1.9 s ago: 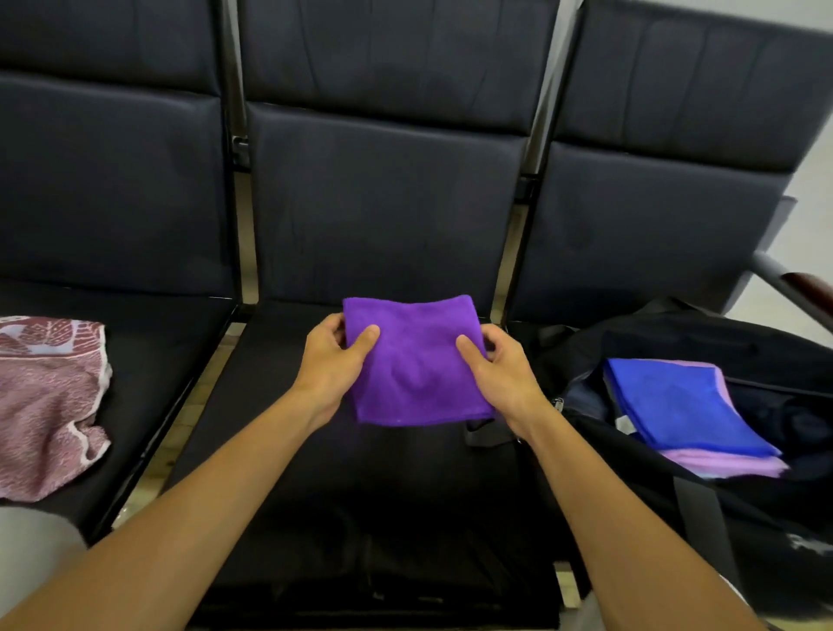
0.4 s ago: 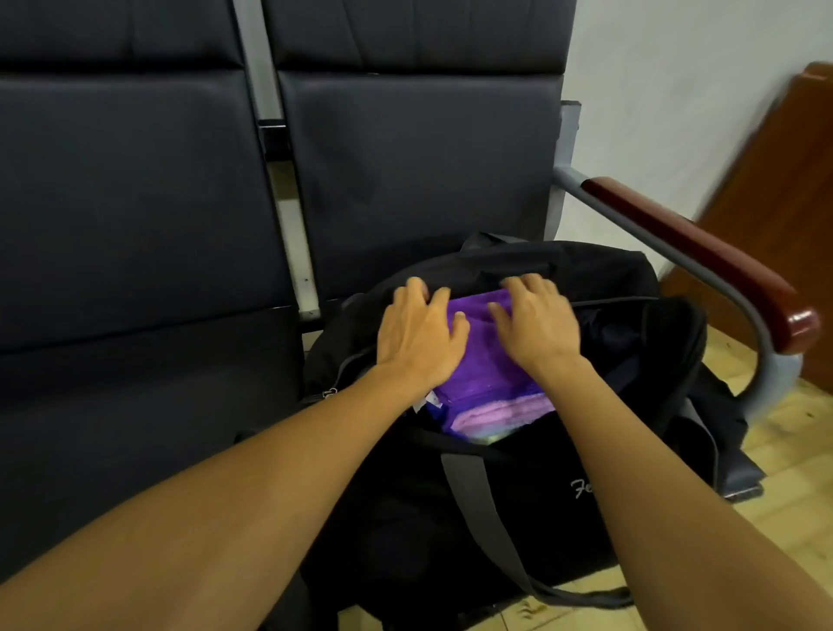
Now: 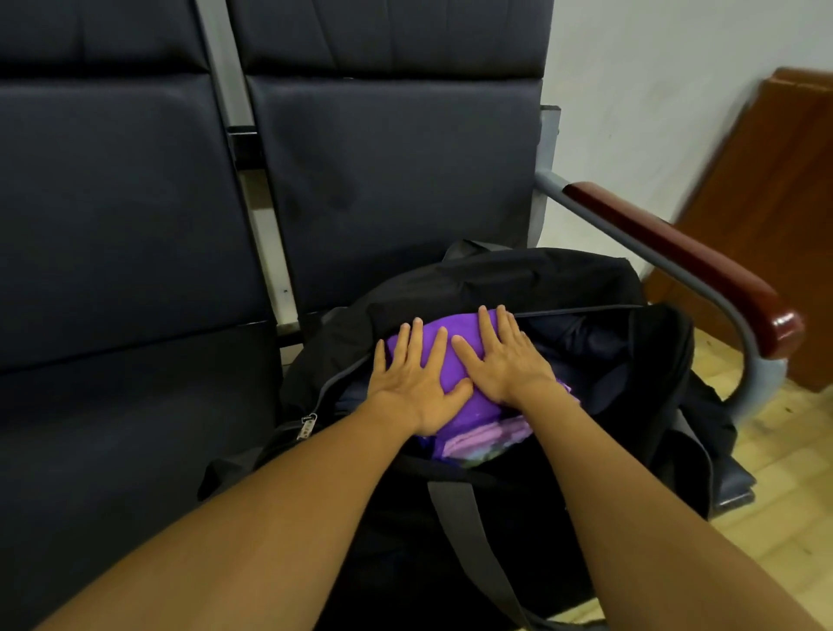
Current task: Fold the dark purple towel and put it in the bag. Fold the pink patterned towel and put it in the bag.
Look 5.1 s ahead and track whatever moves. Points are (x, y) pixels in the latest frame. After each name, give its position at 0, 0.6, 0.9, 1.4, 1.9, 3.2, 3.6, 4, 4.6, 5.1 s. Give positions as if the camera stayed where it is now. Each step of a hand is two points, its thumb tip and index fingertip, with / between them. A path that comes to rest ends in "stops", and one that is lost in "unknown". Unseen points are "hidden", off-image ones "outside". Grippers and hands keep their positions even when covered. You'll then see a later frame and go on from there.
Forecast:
dark purple towel: (457, 370) (459, 375) (440, 373) stops
pink patterned towel: outside outside outside outside outside outside outside outside (171, 453) (191, 478)
left hand: (469, 378)/(440, 325) (402, 375)/(373, 344) (118, 308)/(107, 337) outside outside outside outside outside outside outside
right hand: (456, 340)/(485, 307) (438, 342)/(456, 326) (215, 303)/(237, 318) outside outside outside outside outside outside outside

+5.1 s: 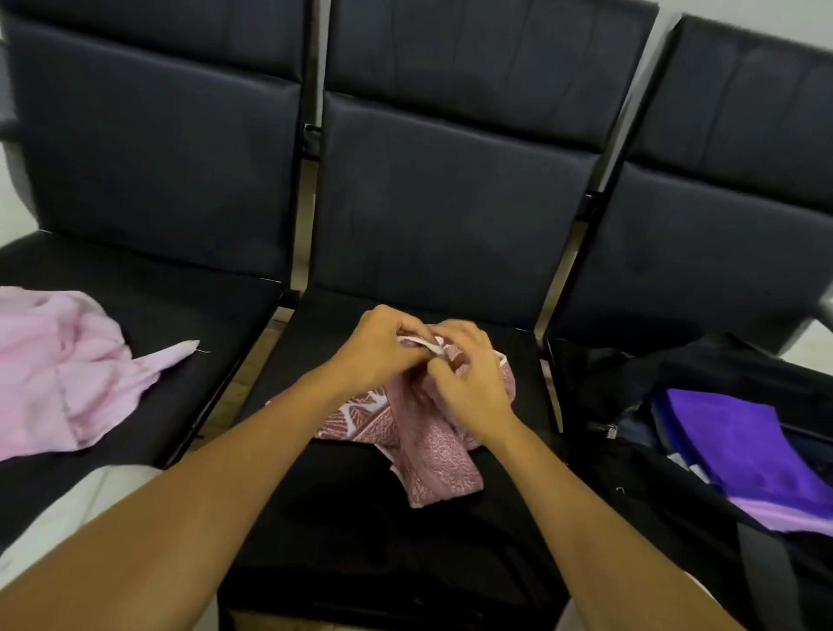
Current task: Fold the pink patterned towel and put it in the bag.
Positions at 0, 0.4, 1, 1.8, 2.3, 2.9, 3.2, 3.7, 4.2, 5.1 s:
pink patterned towel: (414, 419) (422, 410) (422, 402) (408, 404) (402, 403) (407, 403) (407, 405) (388, 415) (384, 438) (367, 413)
left hand: (433, 356)/(443, 348) (430, 354)/(426, 366) (412, 396)/(421, 385) (405, 359)/(409, 363) (431, 373)/(433, 381) (373, 391)/(372, 381) (378, 357)/(404, 357) (343, 302)/(344, 315) (322, 278)/(298, 241) (279, 260)/(263, 254)
right hand: (434, 359)/(422, 335) (466, 349)/(469, 367) (473, 331)/(461, 348) (435, 424)/(435, 394) (396, 419)/(412, 389) (453, 403)/(444, 405) (470, 388)/(449, 365) (477, 338)/(493, 353) (546, 255)/(545, 222) (495, 333)/(507, 312)

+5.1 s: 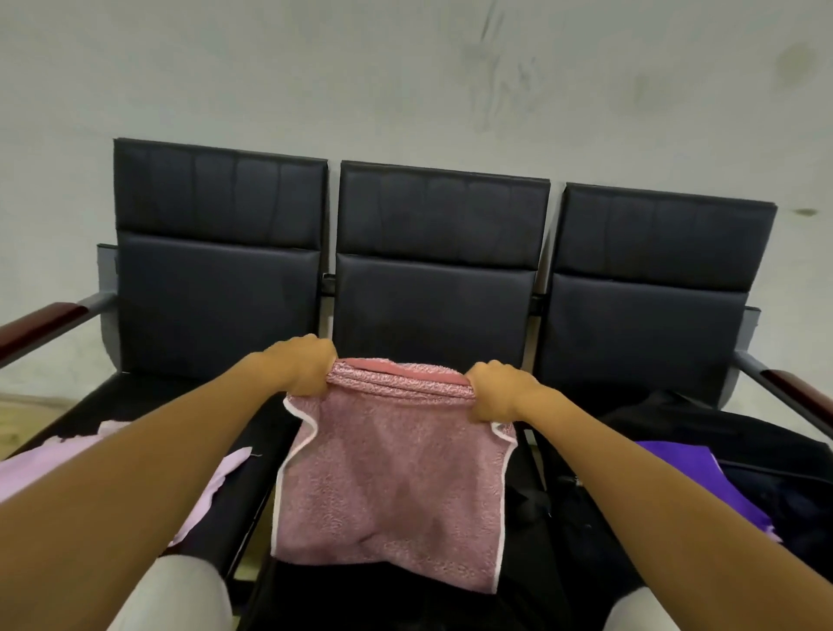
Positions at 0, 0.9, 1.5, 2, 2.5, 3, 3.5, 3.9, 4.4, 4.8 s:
pink patterned towel: (394, 471) (414, 371) (409, 556) (403, 593) (395, 591) (398, 578) (402, 558) (404, 540) (403, 514) (405, 515)
left hand: (328, 387)/(319, 385) (325, 348)/(324, 344) (368, 493)/(342, 516) (333, 583)/(321, 592) (344, 521)/(335, 543) (336, 476)/(333, 476) (336, 457)/(341, 448) (332, 443)/(334, 441) (336, 424)/(339, 426) (338, 443)/(343, 441)
right hand: (468, 417)/(474, 403) (472, 369)/(482, 352) (468, 533)/(457, 510) (464, 578)/(458, 557) (446, 528)/(469, 539) (461, 493)/(467, 488) (477, 468)/(476, 465) (480, 458)/(477, 455) (476, 441)/(477, 444) (469, 453)/(473, 455)

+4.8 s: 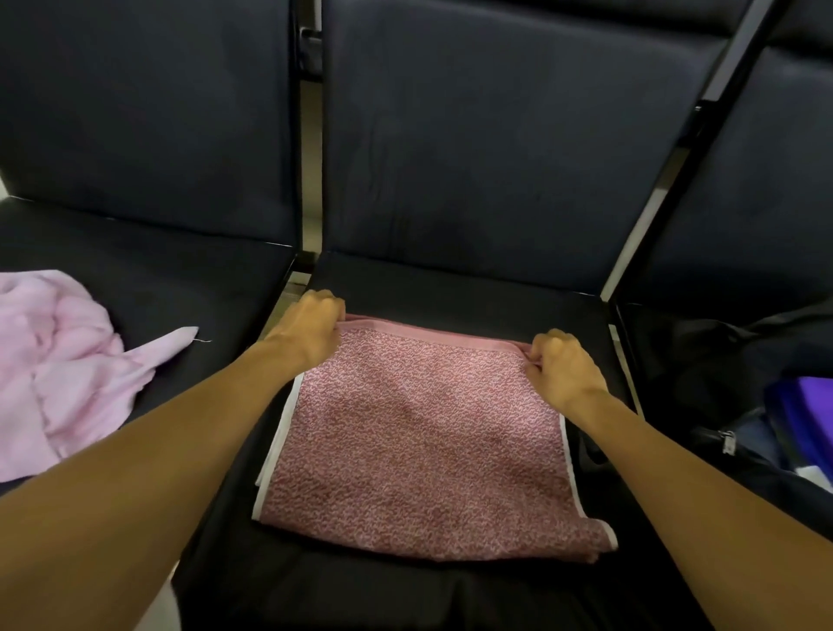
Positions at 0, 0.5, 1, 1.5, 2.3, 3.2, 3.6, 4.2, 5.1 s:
pink patterned towel: (427, 440) (441, 404) (443, 336) (447, 374) (456, 327) (458, 369) (442, 389) (434, 410) (456, 453)
left hand: (330, 330)/(338, 328) (321, 285)/(311, 310) (243, 211)/(262, 197) (202, 181)/(228, 163) (210, 185)/(231, 162) (220, 172)/(225, 152) (246, 226)/(254, 228) (326, 268)/(329, 286) (482, 330)/(496, 306)
right hand: (532, 360)/(536, 364) (572, 321)/(578, 323) (678, 296)/(681, 279) (743, 282)/(750, 251) (719, 281)/(724, 256) (750, 267)/(750, 254) (671, 285)/(655, 291) (576, 314)/(551, 309) (487, 334)/(478, 309)

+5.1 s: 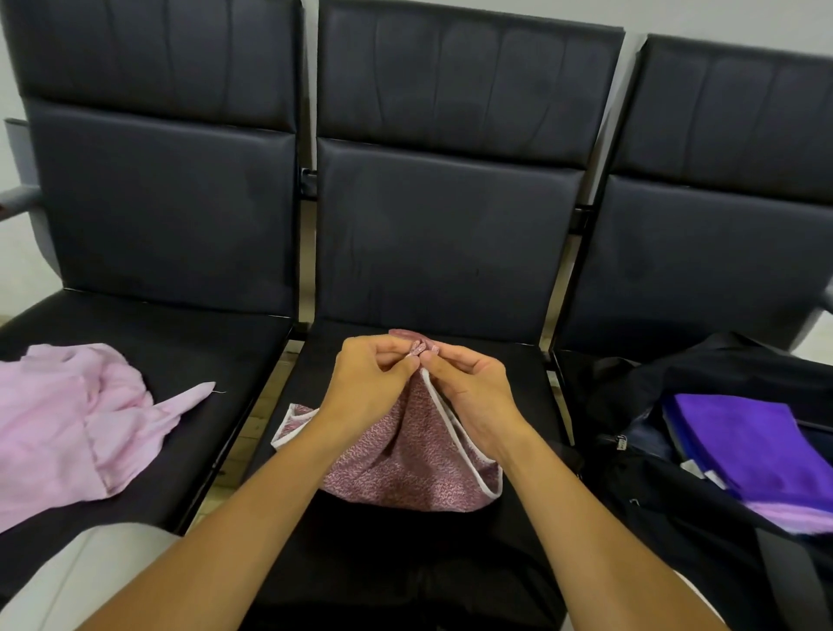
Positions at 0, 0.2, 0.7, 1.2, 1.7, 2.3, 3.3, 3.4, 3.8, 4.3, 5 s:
pink patterned towel: (406, 442) (407, 442) (409, 435) (413, 427) (389, 368) (392, 381) (410, 366) (415, 363) (434, 407) (424, 398) (409, 399)
left hand: (419, 358)/(426, 342) (422, 364)/(434, 340) (390, 366)/(390, 339) (379, 385)/(386, 365) (350, 292)/(364, 285) (363, 285)/(363, 280) (366, 294)/(363, 284) (381, 292)/(378, 260) (390, 299)/(406, 295) (393, 303)/(416, 319) (354, 287)/(376, 306)
right hand: (423, 360)/(419, 347) (424, 358)/(419, 346) (432, 357)/(426, 346) (452, 346)/(447, 337) (495, 317)/(492, 295) (458, 325)/(471, 307) (494, 307)/(490, 297) (504, 301)/(502, 294) (507, 302)/(495, 305) (502, 305)/(491, 306) (440, 368)/(430, 353)

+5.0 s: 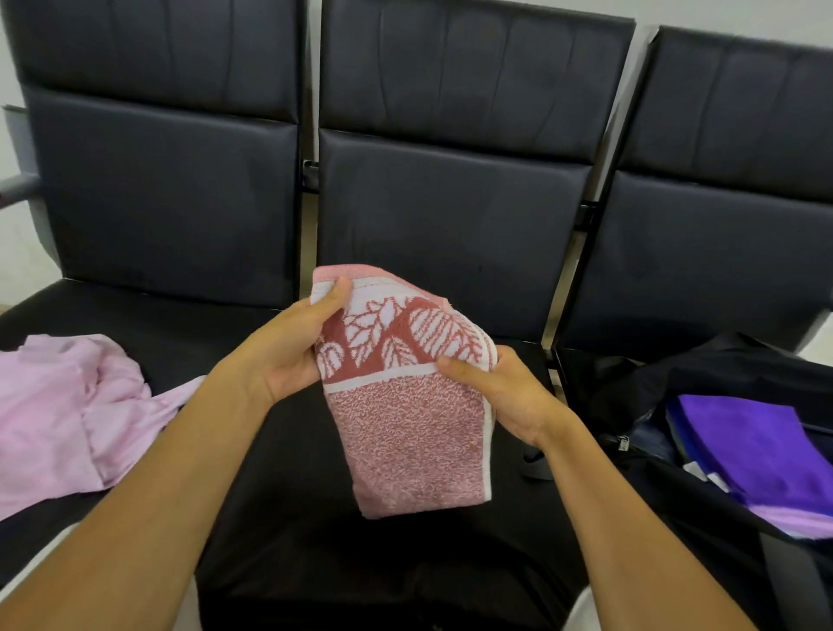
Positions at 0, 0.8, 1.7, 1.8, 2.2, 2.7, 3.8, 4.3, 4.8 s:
pink patterned towel: (409, 396) (432, 384) (407, 394) (408, 396) (402, 380) (394, 347) (416, 370) (410, 377) (422, 372)
left hand: (354, 281)/(376, 301) (390, 333)/(404, 350) (375, 325)/(373, 332) (376, 330)/(376, 330) (364, 323)/(365, 326) (357, 291)/(371, 278) (394, 333)/(397, 318) (378, 316)/(386, 308) (404, 352)/(390, 301)
right hand: (440, 365)/(430, 350) (517, 317)/(494, 312) (459, 347)/(448, 359) (462, 347)/(453, 357) (455, 351)/(452, 351) (441, 353)/(445, 326) (468, 333)/(461, 330) (476, 329)/(458, 330) (472, 324)/(464, 323)

